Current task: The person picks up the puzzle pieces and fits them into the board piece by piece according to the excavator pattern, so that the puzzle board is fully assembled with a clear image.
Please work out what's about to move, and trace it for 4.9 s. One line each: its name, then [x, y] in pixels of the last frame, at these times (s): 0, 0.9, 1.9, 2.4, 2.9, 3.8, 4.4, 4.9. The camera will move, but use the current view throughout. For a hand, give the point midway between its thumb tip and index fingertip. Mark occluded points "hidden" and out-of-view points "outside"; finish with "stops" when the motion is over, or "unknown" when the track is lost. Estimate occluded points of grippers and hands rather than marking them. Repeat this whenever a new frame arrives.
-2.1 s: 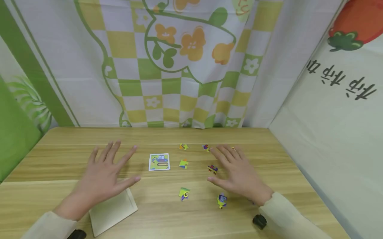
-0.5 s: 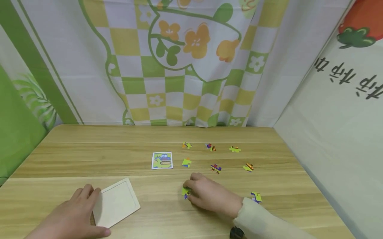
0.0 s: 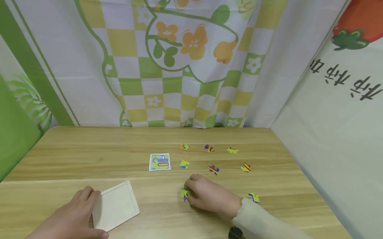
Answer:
square wooden puzzle board: [114, 206] [154, 207] [172, 205] stops
green puzzle piece with yellow circle: [186, 195] [178, 190] [165, 198] [162, 196] stops
left hand: [110, 215] [148, 209] [166, 208] [165, 208] [165, 209] [162, 207] stops
right hand: [191, 192] [183, 188] [171, 197] [166, 194] [165, 196] [172, 195] [208, 193] [224, 199]

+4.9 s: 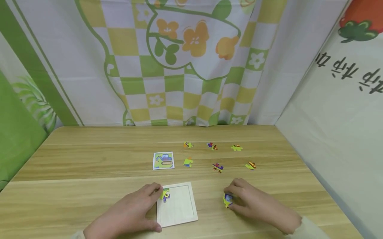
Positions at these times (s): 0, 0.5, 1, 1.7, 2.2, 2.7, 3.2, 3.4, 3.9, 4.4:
puzzle piece with blue cab window: [228, 200] [225, 198] [224, 198] [223, 197] [224, 188] [220, 186] [213, 185] [207, 185] [191, 186] [178, 189]
right hand: [228, 198] [232, 198] [229, 198] [228, 197] [228, 189] [225, 186] [218, 185] [213, 184] [197, 185] [184, 189]

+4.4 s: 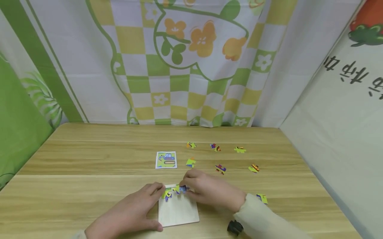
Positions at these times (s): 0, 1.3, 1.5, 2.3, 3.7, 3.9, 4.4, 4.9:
right hand: [186, 189] [182, 192] [182, 192] [188, 192] [266, 198] stops

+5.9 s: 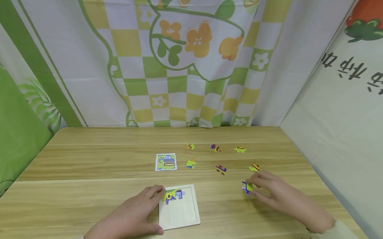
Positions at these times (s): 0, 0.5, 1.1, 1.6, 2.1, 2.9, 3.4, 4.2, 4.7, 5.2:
green corner puzzle piece with purple edge: [248, 187] [224, 181] [199, 184] [189, 194] stops
right hand: [250, 187] [229, 181] [203, 184] [192, 191] [190, 193] stops

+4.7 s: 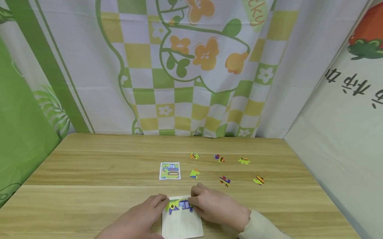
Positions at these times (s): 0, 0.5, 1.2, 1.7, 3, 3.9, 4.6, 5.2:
green and orange puzzle piece: [194, 156] [194, 156] [194, 156] [194, 156] [195, 156] [196, 154] [187, 172] [178, 197]
right hand: [194, 204] [194, 203] [203, 161] [200, 157] [199, 157] [200, 155] [192, 173] [184, 197]

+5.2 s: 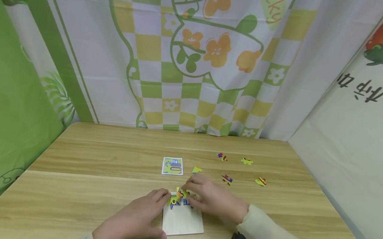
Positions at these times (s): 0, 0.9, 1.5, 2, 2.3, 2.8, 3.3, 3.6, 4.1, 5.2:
green and orange puzzle piece: [181, 194] [173, 212] [170, 212] [170, 212] [169, 212] [172, 212] stops
right hand: [187, 194] [178, 211] [177, 213] [180, 214] [179, 214] [180, 210] [210, 173] [222, 161] [225, 157] [225, 159]

